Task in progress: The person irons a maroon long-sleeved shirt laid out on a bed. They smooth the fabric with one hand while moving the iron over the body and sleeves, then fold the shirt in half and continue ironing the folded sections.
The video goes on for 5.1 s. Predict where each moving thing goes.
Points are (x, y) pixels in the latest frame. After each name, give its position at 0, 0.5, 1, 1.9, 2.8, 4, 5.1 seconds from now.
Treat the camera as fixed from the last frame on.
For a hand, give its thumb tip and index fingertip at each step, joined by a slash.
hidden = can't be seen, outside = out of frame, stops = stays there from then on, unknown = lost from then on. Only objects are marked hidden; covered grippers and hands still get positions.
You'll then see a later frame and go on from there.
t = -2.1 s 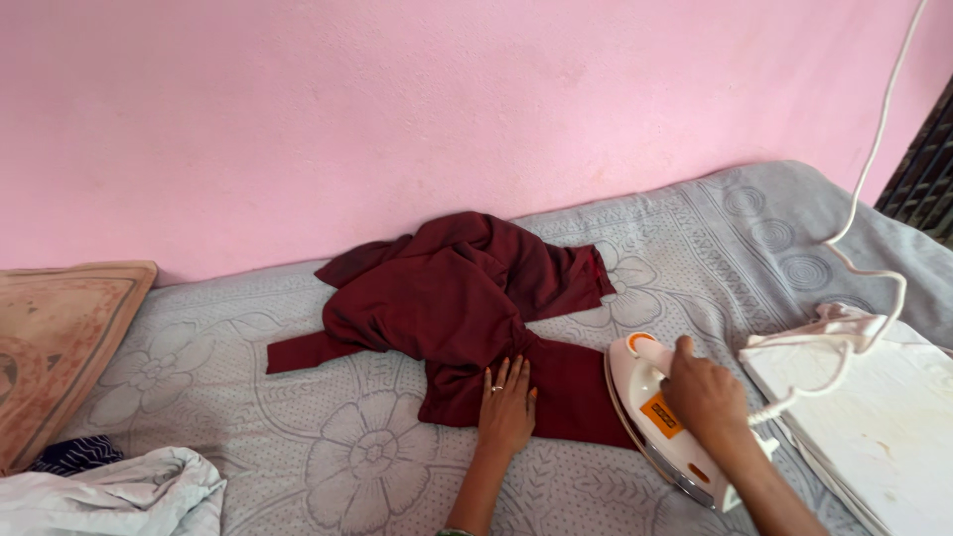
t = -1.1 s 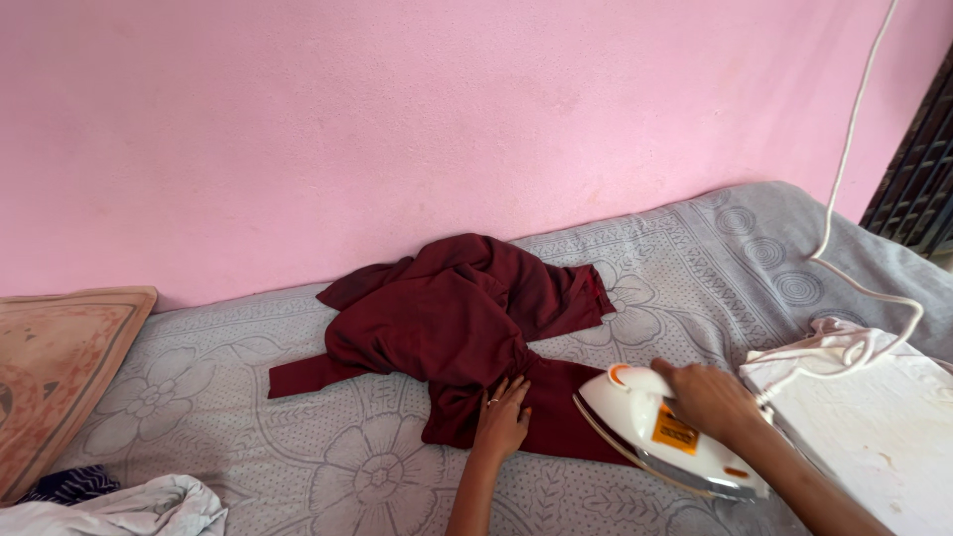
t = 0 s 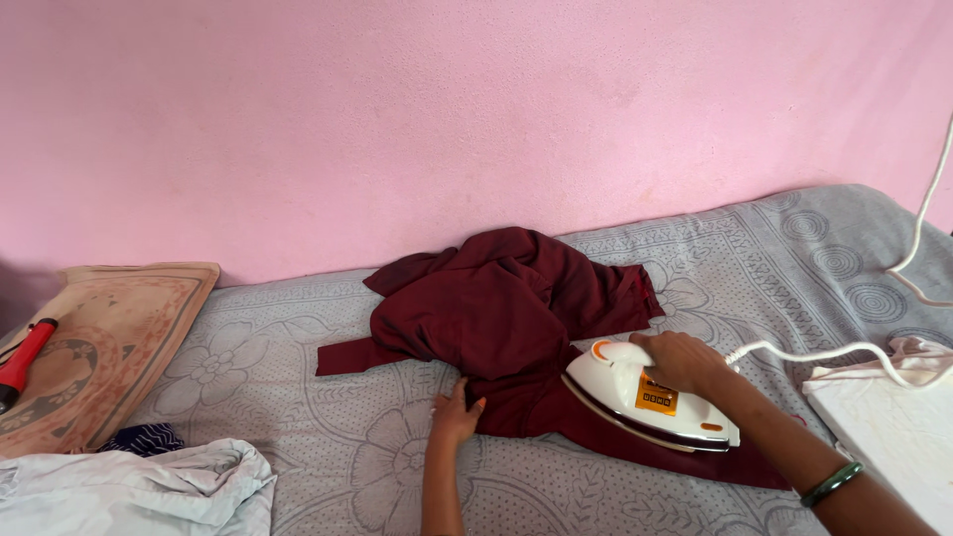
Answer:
white electric iron: (649, 396) (596, 423) (679, 451) (663, 380) (722, 421) outside (927, 357)
left hand: (485, 398)/(464, 375) (458, 397)/(464, 376) (465, 383)/(465, 363) (543, 398)/(531, 370) (539, 394)/(530, 367) (553, 399)/(528, 372) (537, 394)/(527, 376)
right hand: (647, 369)/(632, 345) (594, 401)/(573, 380) (675, 433)/(658, 405) (676, 341)/(667, 321) (733, 378)/(742, 364) outside/(942, 283) (951, 317)/outside

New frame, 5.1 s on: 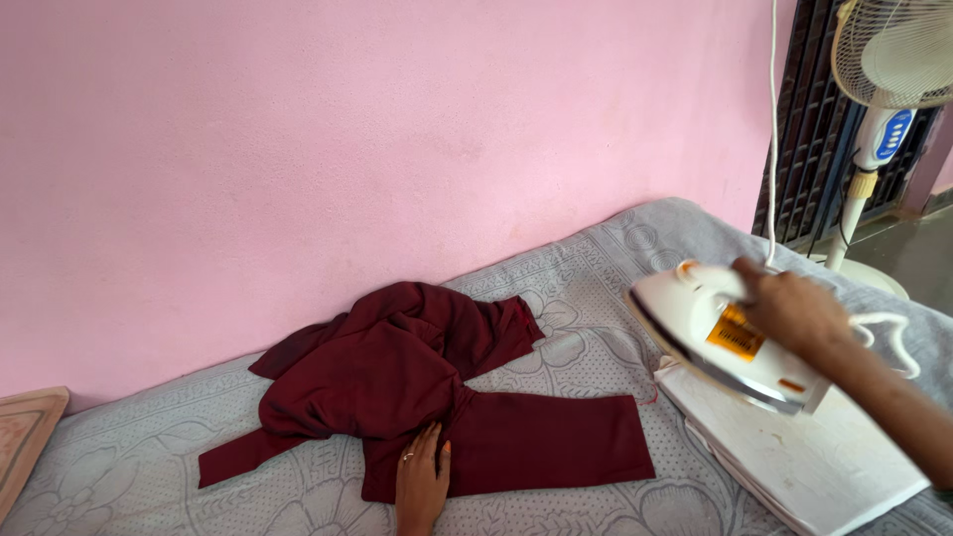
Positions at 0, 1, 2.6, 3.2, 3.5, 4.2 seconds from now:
white electric iron: (730, 335) (802, 369) hidden hidden hidden hidden
maroon long-sleeved shirt: (396, 384) (396, 384) (461, 430) (434, 415) (496, 329) (494, 338)
left hand: (446, 441)/(435, 425) (478, 515)/(465, 443) (311, 468)/(296, 468) (364, 424)/(352, 426) (331, 307)/(301, 304) (348, 473)/(329, 451)
right hand: (735, 301)/(735, 281) (772, 369)/(757, 321) (678, 352)/(693, 348) (475, 396)/(481, 378) (523, 224)/(543, 190) (629, 343)/(628, 336)

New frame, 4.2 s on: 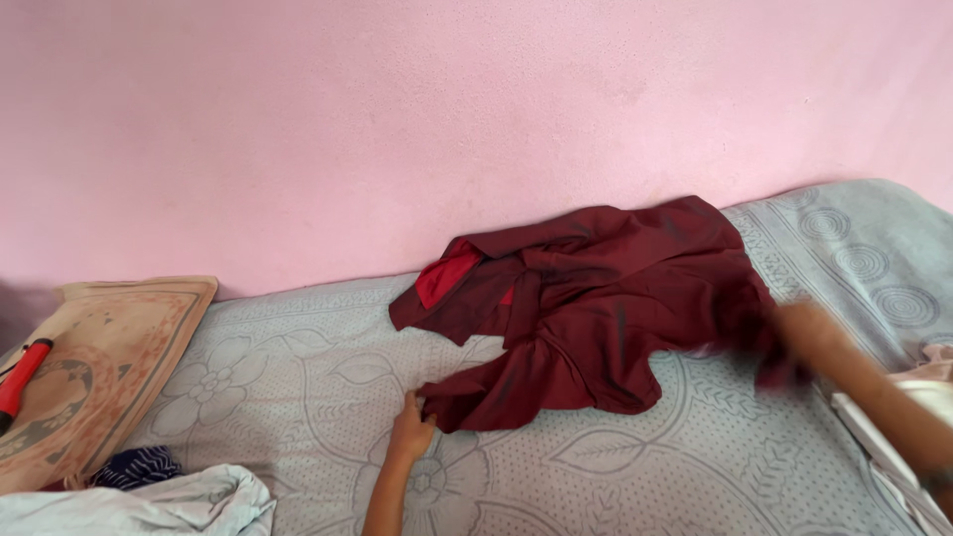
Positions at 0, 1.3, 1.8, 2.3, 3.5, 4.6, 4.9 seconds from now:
white electric iron: hidden outside outside hidden (600, 420) (643, 452) (628, 451)
maroon long-sleeved shirt: (610, 305) (667, 326) (652, 310) stops
left hand: (440, 411)/(425, 386) (600, 463)/(575, 421) (488, 443)/(465, 424) (466, 452)/(452, 443) (456, 441)/(447, 439) (431, 446)/(422, 447) (428, 451)/(421, 452)
right hand: (786, 343)/(784, 334) (622, 476)/(612, 429) unknown

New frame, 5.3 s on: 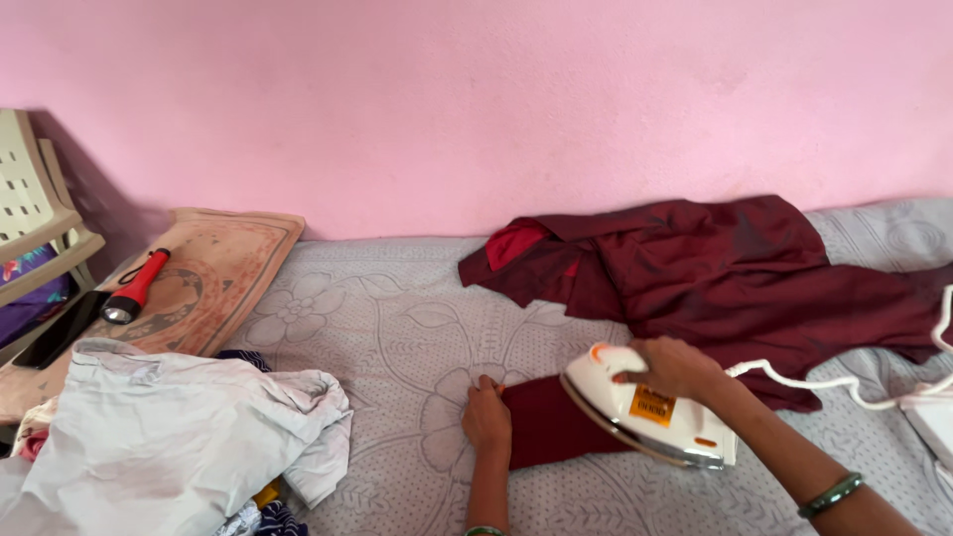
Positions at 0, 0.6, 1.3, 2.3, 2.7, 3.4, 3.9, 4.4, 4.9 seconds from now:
white electric iron: (649, 406) (611, 440) (531, 407) (530, 411) (595, 487) (601, 380) (721, 461) (643, 378) (746, 454)
left hand: (498, 386)/(491, 390) (491, 398)/(487, 388) (445, 371)/(444, 363) (462, 382)/(441, 365) (482, 378)/(464, 357) (519, 399)/(501, 372) stops
right hand: (612, 377)/(635, 358) (572, 413)/(590, 392) (496, 381)/(524, 368) (500, 373)/(527, 363) (560, 438)/(596, 429) (576, 340)/(604, 334) (690, 406)/(736, 407) (615, 342)/(647, 333) (709, 391)/(746, 390)

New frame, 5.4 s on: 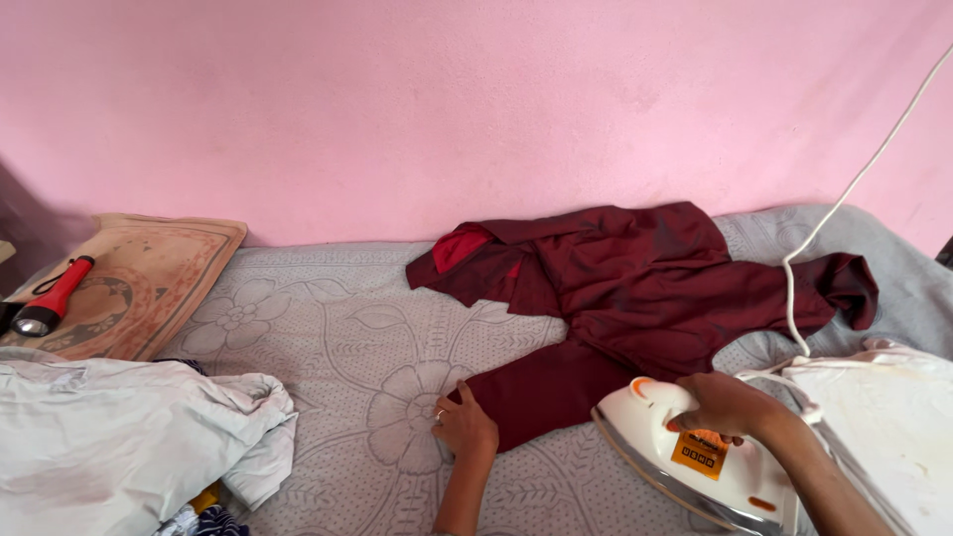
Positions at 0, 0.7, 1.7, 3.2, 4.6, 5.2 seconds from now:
white electric iron: (697, 454) (875, 393) (845, 398) (588, 349) (535, 346) (559, 435)
maroon long-sleeved shirt: (637, 293) (605, 315) (638, 342) (598, 329) stops
left hand: (480, 418)/(459, 384) (371, 367)/(362, 354) (532, 484)/(530, 432) (484, 304)/(465, 289) (483, 346)/(474, 335) (452, 411)/(444, 381)
right hand: (673, 430)/(677, 415) (868, 345)/(899, 342) (841, 356)/(877, 348) (564, 318)/(591, 314) (510, 313)/(535, 308) (525, 391)/(550, 383)

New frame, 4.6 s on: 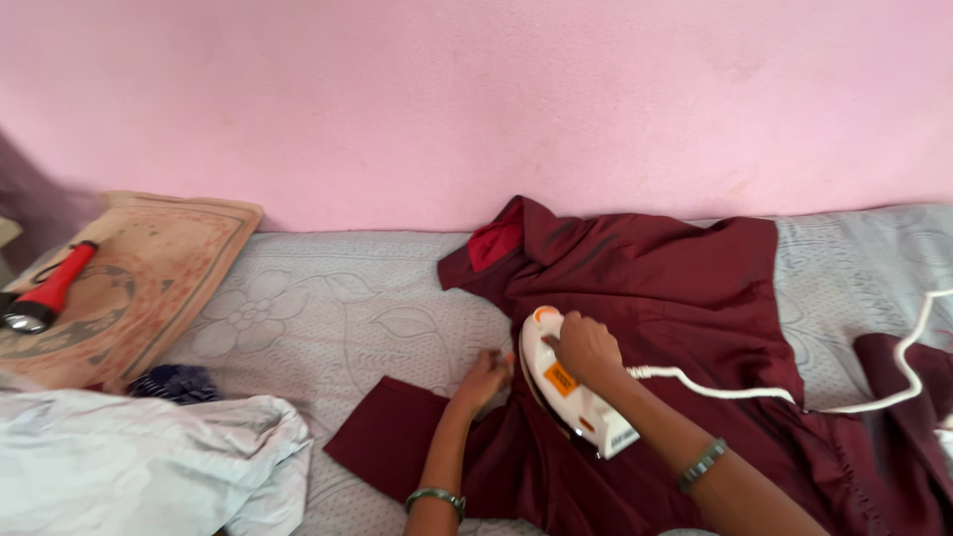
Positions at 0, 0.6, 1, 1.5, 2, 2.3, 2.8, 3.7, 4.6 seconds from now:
white electric iron: (573, 381) (607, 512) outside (547, 382) (558, 388) (620, 498) outside outside (667, 455)
left hand: (508, 370)/(496, 353) (470, 457)/(461, 418) (502, 437)/(492, 405) (496, 442)/(487, 401) (471, 457)/(472, 415) (481, 445)/(478, 408) (503, 431)/(492, 396) (515, 420)/(503, 389) (510, 426)/(505, 390)
right hand: (543, 339)/(573, 334) (565, 451)/(595, 440) (577, 489)/(620, 484) (518, 341)/(548, 333) (532, 350)/(556, 337) (578, 445)/(610, 430) (603, 497)/(648, 484) (595, 497)/(630, 476) (631, 396)/(668, 390)

